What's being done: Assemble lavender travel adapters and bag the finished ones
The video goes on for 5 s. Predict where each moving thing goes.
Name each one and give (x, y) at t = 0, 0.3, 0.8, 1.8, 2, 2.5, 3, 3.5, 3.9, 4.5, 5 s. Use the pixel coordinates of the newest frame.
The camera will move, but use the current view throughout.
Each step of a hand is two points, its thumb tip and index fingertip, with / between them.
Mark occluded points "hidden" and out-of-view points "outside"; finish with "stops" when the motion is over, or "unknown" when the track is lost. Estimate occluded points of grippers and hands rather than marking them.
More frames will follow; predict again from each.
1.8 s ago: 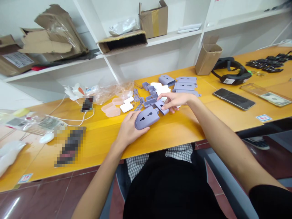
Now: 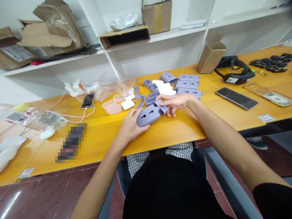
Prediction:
lavender adapter body: (149, 115) (148, 115) (148, 115) (150, 115) (150, 115) (149, 115) (151, 121) (155, 120) (156, 122) (153, 121) (153, 121)
lavender end cap: (162, 107) (162, 106) (161, 105) (161, 106) (161, 106) (160, 107) (165, 115) (173, 118) (175, 119) (185, 113) (185, 118)
left hand: (148, 126)/(145, 110) (148, 125)/(145, 109) (148, 126)/(144, 109) (148, 125)/(144, 109) (148, 125)/(144, 109) (149, 124)/(144, 108) (150, 130)/(149, 113) (147, 131)/(144, 114) (148, 133)/(146, 116) (147, 132)/(142, 115) (148, 134)/(143, 116)
right hand: (157, 107)/(157, 103) (156, 110)/(156, 102) (157, 109)/(155, 101) (157, 110)/(155, 101) (157, 110)/(156, 101) (161, 115)/(153, 103) (164, 127)/(159, 109) (171, 127)/(166, 109) (172, 127)/(167, 109) (183, 118)/(180, 102) (173, 107)/(173, 102)

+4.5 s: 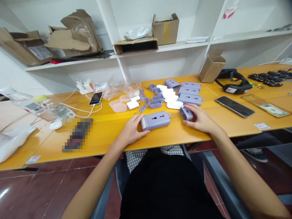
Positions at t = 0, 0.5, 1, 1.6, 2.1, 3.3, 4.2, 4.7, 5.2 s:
white oval plate: (175, 105) (172, 105) (164, 106) (158, 115) (159, 117) (159, 118) (156, 117) stops
right hand: (184, 119)/(182, 105) (175, 110)/(175, 105) (167, 111)/(165, 108) (162, 116)/(161, 115) (164, 120)/(160, 116) (165, 118)/(164, 116) (162, 117)/(160, 116) (167, 116)/(162, 107) (173, 114)/(170, 107)

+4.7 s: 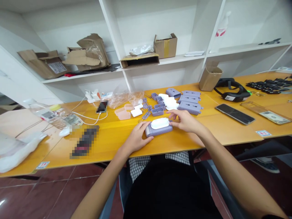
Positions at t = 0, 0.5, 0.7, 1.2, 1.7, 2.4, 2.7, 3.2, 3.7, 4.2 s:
lavender end cap: (186, 121) (186, 121) (187, 121) (184, 121) (176, 123) stops
right hand: (169, 123)/(164, 115) (175, 122)/(172, 115) (183, 127)/(179, 114) (184, 131)/(177, 114) (175, 133)/(168, 116) (174, 134)/(167, 118) (175, 133)/(169, 118) (173, 125)/(168, 118) stops

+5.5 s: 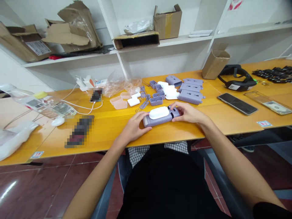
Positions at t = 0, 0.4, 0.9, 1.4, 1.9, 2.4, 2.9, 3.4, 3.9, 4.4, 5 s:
right hand: (171, 122)/(171, 112) (172, 122)/(172, 110) (173, 121)/(171, 112) (172, 122)/(171, 113) (172, 123)/(170, 112) (171, 123)/(169, 110) (169, 125)/(166, 111) (167, 125)/(164, 111) (168, 117)/(163, 110) (166, 118)/(163, 111) (165, 122)/(162, 111)

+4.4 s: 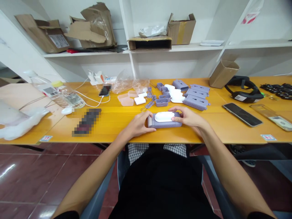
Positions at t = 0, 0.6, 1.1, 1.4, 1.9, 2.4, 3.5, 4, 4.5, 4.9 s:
clear plastic bag: (131, 86) (131, 86) (131, 86) (131, 86) (131, 86) (131, 86) (131, 86) (131, 86) (131, 85) (143, 91)
left hand: (155, 130)/(153, 118) (152, 125)/(156, 111) (152, 125)/(155, 110) (152, 123)/(153, 107) (151, 123)/(149, 107) (146, 124)/(143, 113) (147, 124)/(144, 113) (141, 117)/(142, 118) (143, 89)/(144, 90) (141, 110)/(141, 109)
right hand: (171, 119)/(168, 113) (169, 123)/(168, 112) (170, 127)/(168, 113) (168, 125)/(165, 111) (169, 123)/(167, 108) (177, 126)/(180, 114) (176, 126)/(179, 115) (179, 126)/(177, 118) (178, 125)/(176, 116) (186, 118)/(186, 106)

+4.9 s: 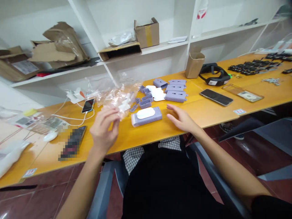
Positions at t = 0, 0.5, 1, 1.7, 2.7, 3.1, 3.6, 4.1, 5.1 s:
lavender adapter body: (146, 119) (146, 119) (146, 119) (146, 119) (148, 119) (167, 110) (163, 117) (155, 122) (145, 126)
lavender end cap: (158, 113) (158, 113) (158, 113) (158, 113) (159, 115) (179, 108) (179, 110) (167, 115) (150, 122)
white oval plate: (146, 113) (146, 113) (146, 113) (146, 113) (146, 113) (170, 105) (165, 110) (154, 116) hidden
clear plastic bag: (119, 100) (154, 125) (148, 127) (137, 128) (123, 133) (128, 133) (124, 134) (118, 132) (116, 134)
left hand: (121, 119)/(120, 118) (125, 143)/(128, 140) (125, 133)/(123, 125) (108, 130)/(102, 126) (144, 125)/(143, 126) (142, 129)/(156, 128) (147, 125)/(149, 127) (142, 120)/(145, 120) (143, 119)/(146, 119)
right hand: (167, 115)/(166, 104) (174, 110)/(176, 110) (172, 112)/(177, 113) (163, 126)/(167, 129) (155, 123)/(150, 110) (176, 115)/(172, 105) (174, 120)/(168, 112) (165, 126)/(155, 115) (149, 133)/(143, 123)

